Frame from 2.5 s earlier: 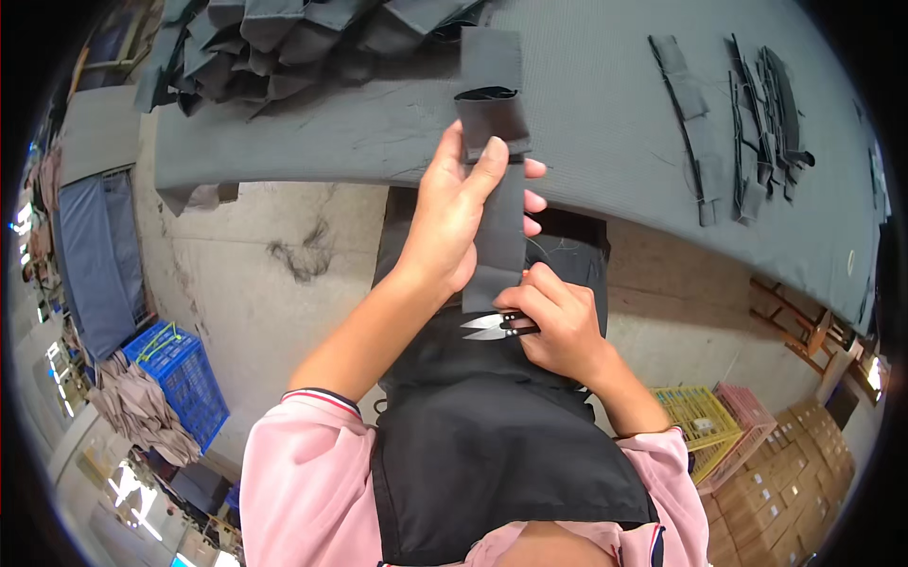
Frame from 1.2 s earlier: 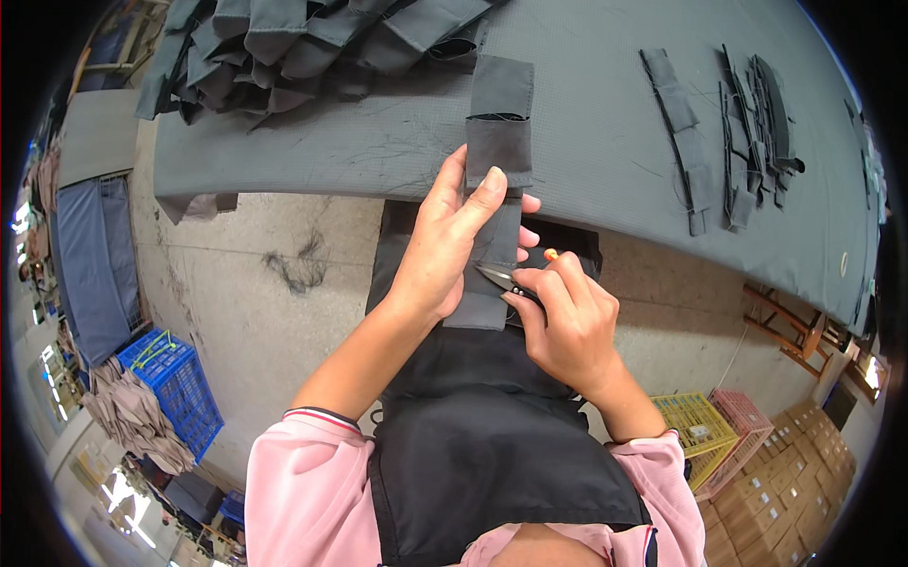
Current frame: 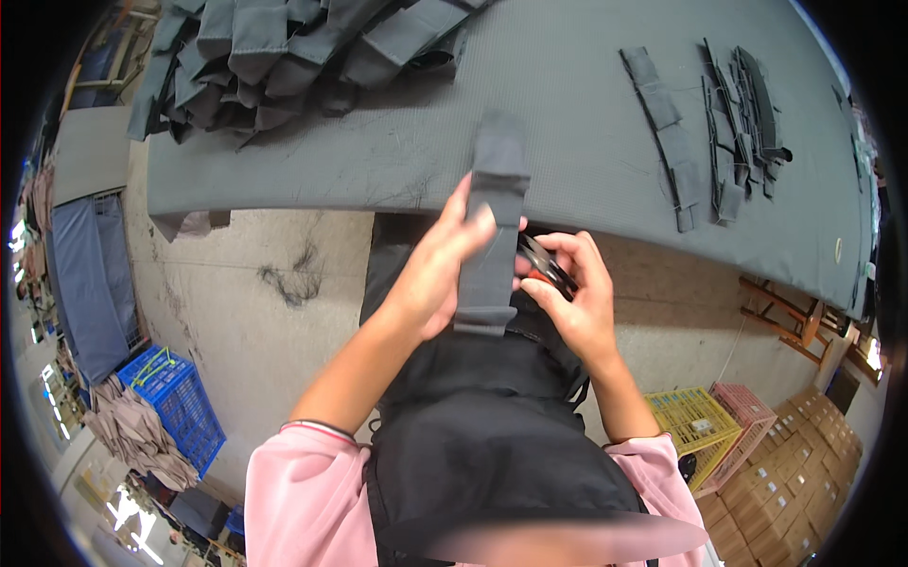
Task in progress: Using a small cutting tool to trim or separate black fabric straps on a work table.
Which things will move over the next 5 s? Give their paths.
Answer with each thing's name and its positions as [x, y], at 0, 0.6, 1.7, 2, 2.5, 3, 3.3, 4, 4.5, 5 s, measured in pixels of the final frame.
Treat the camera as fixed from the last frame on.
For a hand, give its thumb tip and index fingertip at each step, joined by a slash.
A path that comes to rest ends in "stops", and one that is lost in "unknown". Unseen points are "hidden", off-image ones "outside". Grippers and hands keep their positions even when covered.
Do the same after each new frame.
small black thread snips: [548, 266] [592, 204] [563, 291] [550, 290] [537, 282] [547, 297] [572, 232] [535, 371] [557, 248] [565, 252]
dark grey looped fabric strap: [491, 234] [507, 271] [491, 293] [491, 296] [497, 303] [491, 308] [502, 295] [500, 260] [474, 235] [473, 224]
left hand: [490, 213]/[488, 180] [520, 299]/[503, 264] [513, 338]/[497, 264] [515, 335]/[500, 268] [518, 349]/[482, 283] [480, 247]/[492, 238] [507, 271]/[481, 258] [480, 162]/[472, 207] [516, 284]/[495, 206] [476, 227]/[456, 237]
right hand: [526, 276]/[540, 239] [562, 204]/[561, 209] [551, 296]/[563, 274] [546, 298]/[560, 272] [536, 295]/[546, 273] [514, 310]/[541, 261] [549, 233]/[543, 232] [531, 348]/[514, 317] [523, 258]/[537, 251] [547, 258]/[569, 224]

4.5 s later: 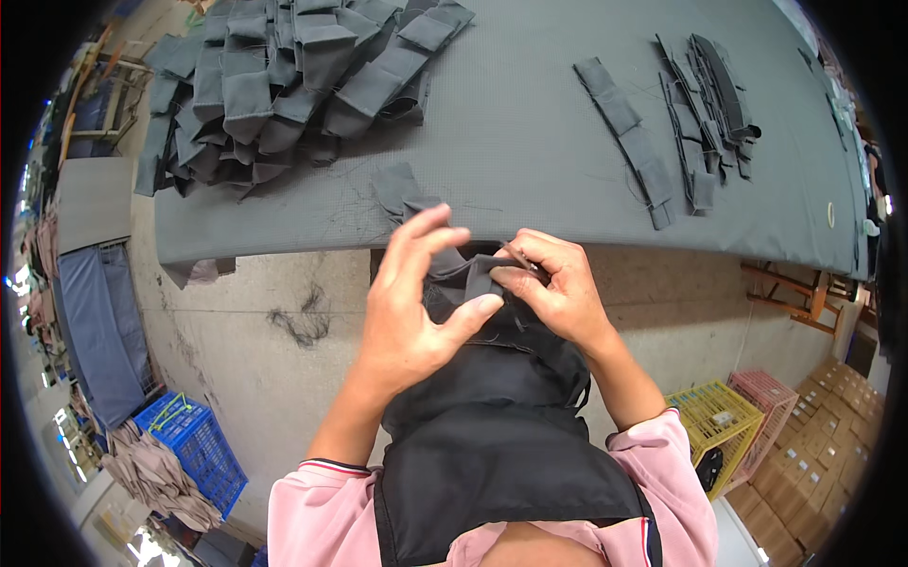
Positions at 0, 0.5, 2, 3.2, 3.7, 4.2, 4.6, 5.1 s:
small black thread snips: [526, 264] [533, 266] [534, 267] [513, 294] [504, 309] [496, 313] [515, 300] [662, 185]
dark grey looped fabric strap: [448, 262] [449, 252] [454, 253] [456, 272] [467, 282] [469, 283] [463, 275] [361, 118]
left hand: [490, 301]/[462, 234] [452, 255]/[436, 266] [459, 255]/[440, 278] [454, 239]/[465, 240] [472, 251]/[478, 248] [475, 255]/[483, 250] [474, 246]/[476, 247] [369, 201]/[365, 154]
right hand: [496, 277]/[509, 269] [519, 274]/[532, 240] [514, 283]/[525, 240] [502, 300]/[508, 278] [509, 318]/[512, 299] [497, 323]/[507, 307] [506, 309]/[519, 293] [642, 175]/[651, 157]

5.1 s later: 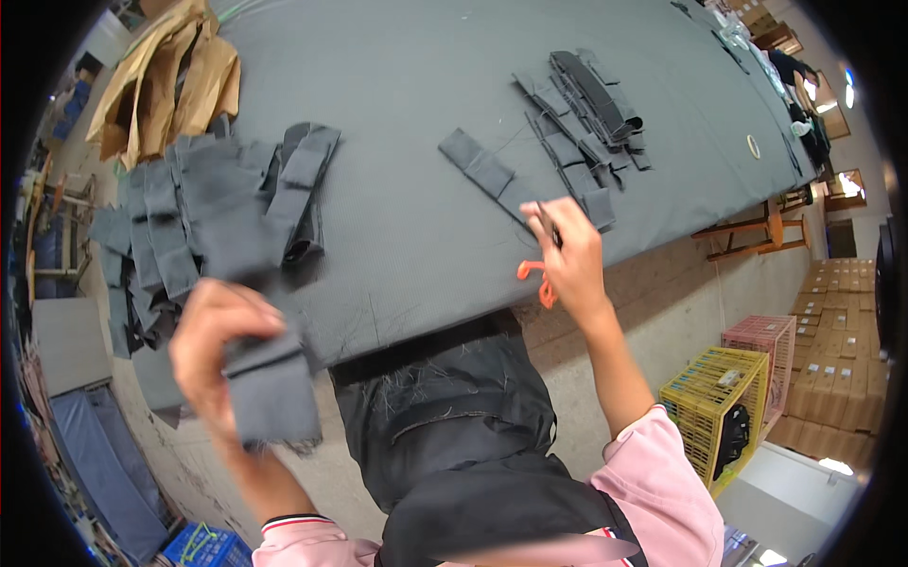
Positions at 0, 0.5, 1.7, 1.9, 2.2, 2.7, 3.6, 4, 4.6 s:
small black thread snips: [549, 227] [520, 217] [469, 281] [454, 291] [446, 307] [439, 336] [476, 338] [457, 364] [458, 365]
dark grey looped fabric strap: [253, 305] [194, 228] stops
grey fabric strap with black backing: [499, 184] [492, 199] [428, 282] [416, 305] [414, 349] [413, 364] [424, 384] stops
left hand: [274, 368]/[269, 322] [260, 263]/[241, 238] [407, 323]/[392, 277] [403, 327]/[395, 291] [390, 323]/[409, 329] [377, 321]/[404, 337] [410, 340]/[424, 361] [407, 339]/[423, 363] [410, 341]/[419, 369]
right hand: [527, 226]/[530, 205] [507, 225]/[531, 215] [446, 298]/[446, 264] [449, 304]/[428, 264] [450, 338]/[427, 327] [449, 343]/[438, 317] [487, 340]/[463, 321] [471, 369]/[452, 350] [466, 367]/[457, 350]

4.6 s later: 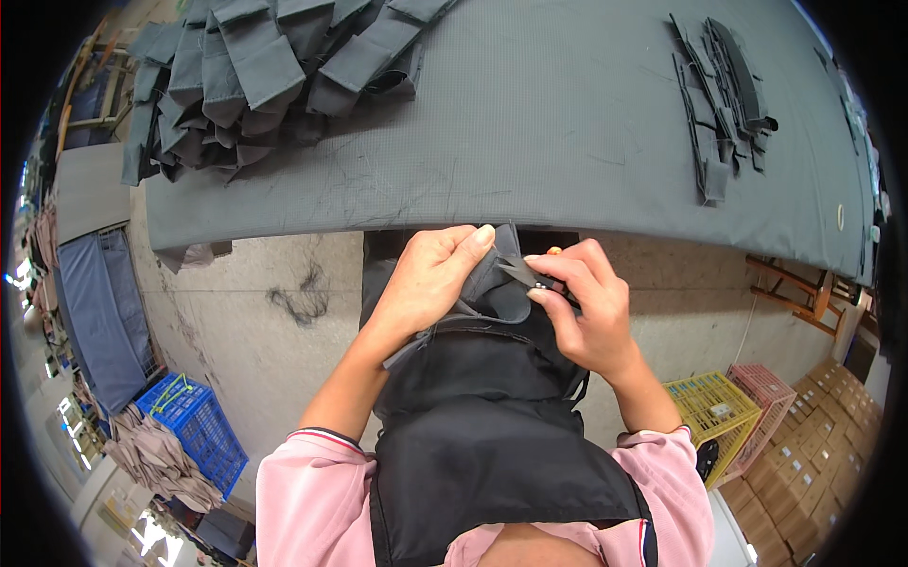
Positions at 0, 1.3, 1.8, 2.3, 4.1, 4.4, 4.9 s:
small black thread snips: [536, 279] [522, 280] [506, 300] [499, 312] [533, 283] [527, 282] [520, 289]
grey fabric strap with black backing: [482, 292] [481, 291] [468, 297] [470, 309] [486, 235] stops
left hand: [487, 231]/[480, 268] [484, 231]/[462, 267] [480, 235]/[481, 267] [495, 251]/[493, 286] [473, 284]/[467, 220] [472, 286]/[469, 224] [472, 291]/[475, 225]
right hand: [542, 285]/[545, 260] [528, 289]/[523, 266] [524, 311]/[516, 287] [516, 321]/[507, 301] [541, 293]/[544, 270] [538, 300]/[535, 271] [531, 300]/[528, 277]

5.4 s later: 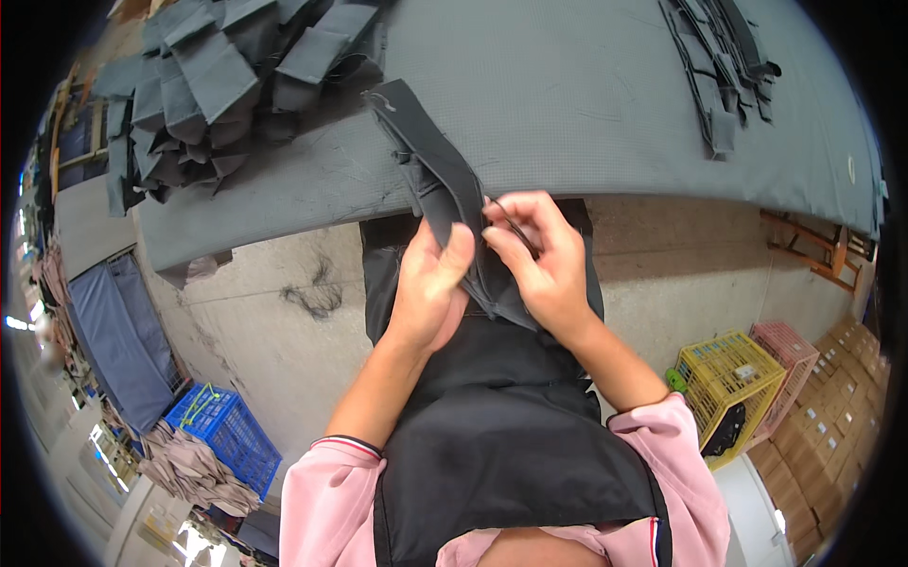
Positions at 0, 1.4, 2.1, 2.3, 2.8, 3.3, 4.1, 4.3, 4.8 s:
small black thread snips: [514, 227] [535, 262] [497, 257] [539, 235] [528, 248] [521, 257] [472, 269] [467, 268] [511, 265]
grey fabric strap with black backing: [451, 201] [435, 194] [438, 205] [436, 204] [442, 210] [445, 213] [460, 219] [461, 220] [457, 234]
left hand: [462, 224]/[474, 195] [400, 195]/[450, 170] [401, 202]/[457, 184] [397, 197]/[450, 182] [399, 203]/[456, 189] [416, 206]/[450, 191] [451, 235]/[504, 216] [452, 232]/[505, 212] [434, 218]/[465, 197]
right hand: [490, 242]/[498, 218] [528, 263]/[533, 241] [497, 257]/[504, 235] [526, 241]/[537, 215] [517, 251]/[526, 226] [511, 257]/[524, 236] [465, 272]/[471, 251] [464, 275]/[470, 255] [463, 278]/[474, 227]

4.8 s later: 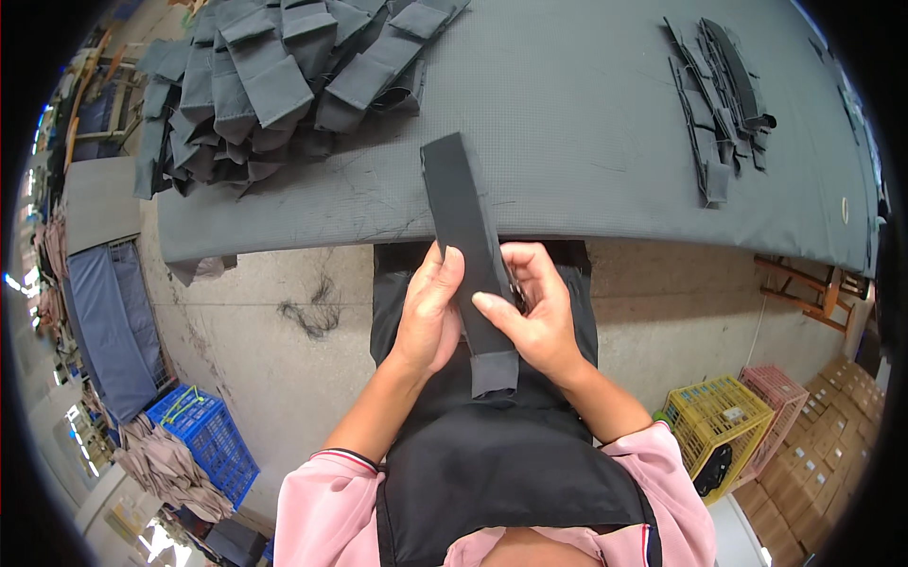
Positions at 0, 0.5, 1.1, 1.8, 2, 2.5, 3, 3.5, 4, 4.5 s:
small black thread snips: [518, 295] [531, 247] [547, 256] [515, 262] [548, 240] [572, 252] [556, 255] [575, 256] [562, 260] [576, 270]
grey fabric strap with black backing: [472, 262] [471, 273] [474, 277] [480, 289] [490, 291] [482, 310] [474, 322] [474, 325] [470, 336] [462, 262]
left hand: [454, 246]/[482, 230] [466, 242]/[488, 242] [477, 253]/[492, 247] [494, 280]/[497, 267] [502, 291]/[504, 269] [478, 252]/[502, 227] [480, 264]/[510, 244] [479, 271]/[515, 259] [485, 287]/[518, 277] [483, 282]/[496, 250]
right hand: [474, 303]/[488, 258] [534, 253]/[537, 227] [535, 261]/[542, 238] [519, 269]/[523, 249] [526, 248]/[541, 215] [547, 257]/[562, 224] [551, 262]/[554, 235] [563, 266]/[567, 237] [570, 272]/[563, 245] [568, 277]/[578, 250]

